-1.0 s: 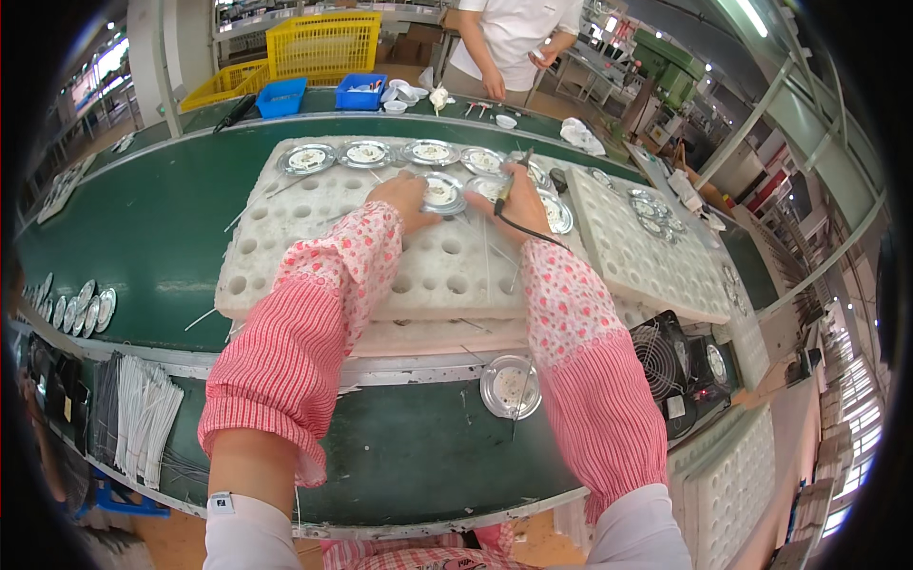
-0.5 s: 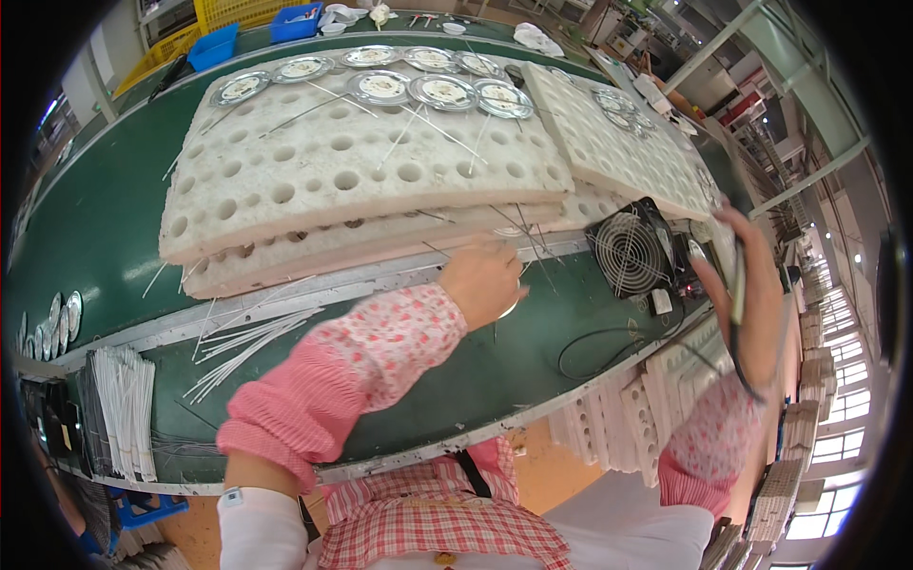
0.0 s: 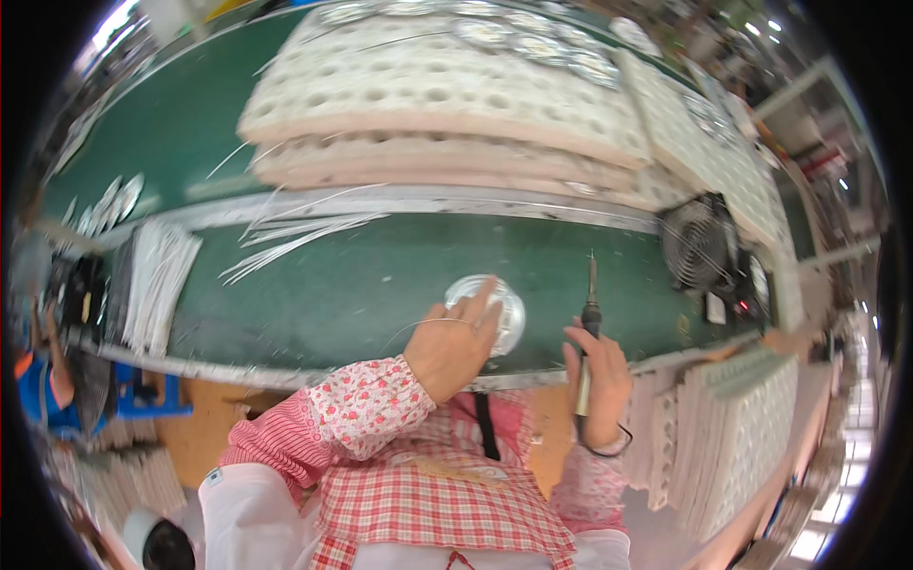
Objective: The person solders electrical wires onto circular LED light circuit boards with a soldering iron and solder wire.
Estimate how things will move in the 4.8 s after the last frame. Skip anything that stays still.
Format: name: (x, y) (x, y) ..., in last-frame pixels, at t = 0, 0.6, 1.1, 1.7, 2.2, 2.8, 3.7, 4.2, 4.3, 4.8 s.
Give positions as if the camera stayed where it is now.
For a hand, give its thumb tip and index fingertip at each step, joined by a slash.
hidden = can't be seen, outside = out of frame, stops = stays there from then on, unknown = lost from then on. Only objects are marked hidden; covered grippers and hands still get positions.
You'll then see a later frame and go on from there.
soldering iron: (589, 325) (526, 265) (501, 284) (478, 275) (466, 279) (478, 311) (504, 345) (519, 342) (529, 334) (490, 359)
round silver LED board: (485, 315) (472, 309) (471, 318) (454, 316) (435, 308) (437, 303) (439, 301) (439, 301) (439, 301) (458, 363)
dark gray electrical wire: hidden (247, 322) (370, 309) (384, 309) (334, 340) (321, 321) (323, 326) (319, 329) (317, 328) (350, 292)
thin solder wire: (435, 321) (255, 330) (342, 293) (358, 288) (352, 297) (347, 326) (366, 303) (345, 315) (346, 315) (311, 219)
left hand: (486, 347)/(493, 307) (308, 322)/(306, 313) (417, 313)/(420, 305) (434, 318)/(440, 304) (448, 303)/(427, 304) (415, 350)/(405, 342) (425, 317)/(422, 318) (405, 322)/(431, 295) (404, 321)/(433, 295) (359, 225)/(357, 218)
right hand: (561, 361)/(568, 339) (480, 317)/(506, 277) (446, 372)/(492, 277) (447, 382)/(474, 269) (441, 351)/(439, 280) (462, 352)/(459, 337) (493, 345)/(485, 333) (508, 335)/(500, 326) (507, 330)/(507, 313) (472, 405)/(478, 357)

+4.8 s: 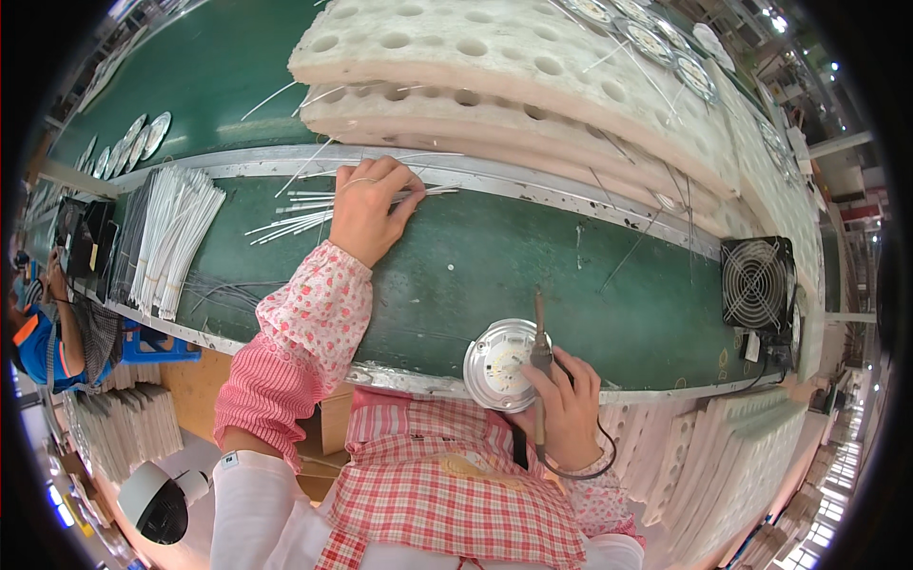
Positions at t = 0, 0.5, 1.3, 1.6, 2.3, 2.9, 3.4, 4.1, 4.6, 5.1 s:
soldering iron: (541, 363) (585, 306) (575, 279) (552, 278) (574, 345) (573, 362) (562, 371) (548, 298) (579, 306) (610, 298)
round silver LED board: (506, 365) (541, 296) (518, 309) (506, 302) (510, 306) (508, 307) (508, 307) (505, 306) (525, 297) (543, 294)
dark gray electrical wire: (399, 275) (440, 239) (482, 226) (480, 218) (596, 283) (596, 283) (596, 283) (603, 286) hidden hidden
white electrical wire: (371, 202) (436, 287) (401, 317) (379, 339) hidden hidden hidden hidden (466, 310) hidden
thin solder wire: (357, 181) (413, 274) (408, 272) (396, 285) (400, 282) (423, 277) (406, 294) (408, 271) (381, 265) (408, 248)
left hand: (414, 194)/(412, 186) (500, 304)/(506, 296) (488, 307)/(498, 293) (483, 295)/(481, 291) (482, 314)/(476, 314) (492, 315)/(485, 314) (468, 315)/(498, 296) (467, 316)/(500, 295) (471, 292)/(484, 283) (511, 286)/(505, 254)
right hand: (512, 408)/(531, 362) (554, 322)/(573, 291) (499, 361)/(568, 256) (473, 344)/(544, 252) (537, 352)/(559, 318) (576, 353)/(558, 341) (571, 364)/(553, 350) (477, 350)/(545, 280) (493, 344)/(574, 286) (509, 347)/(603, 287)

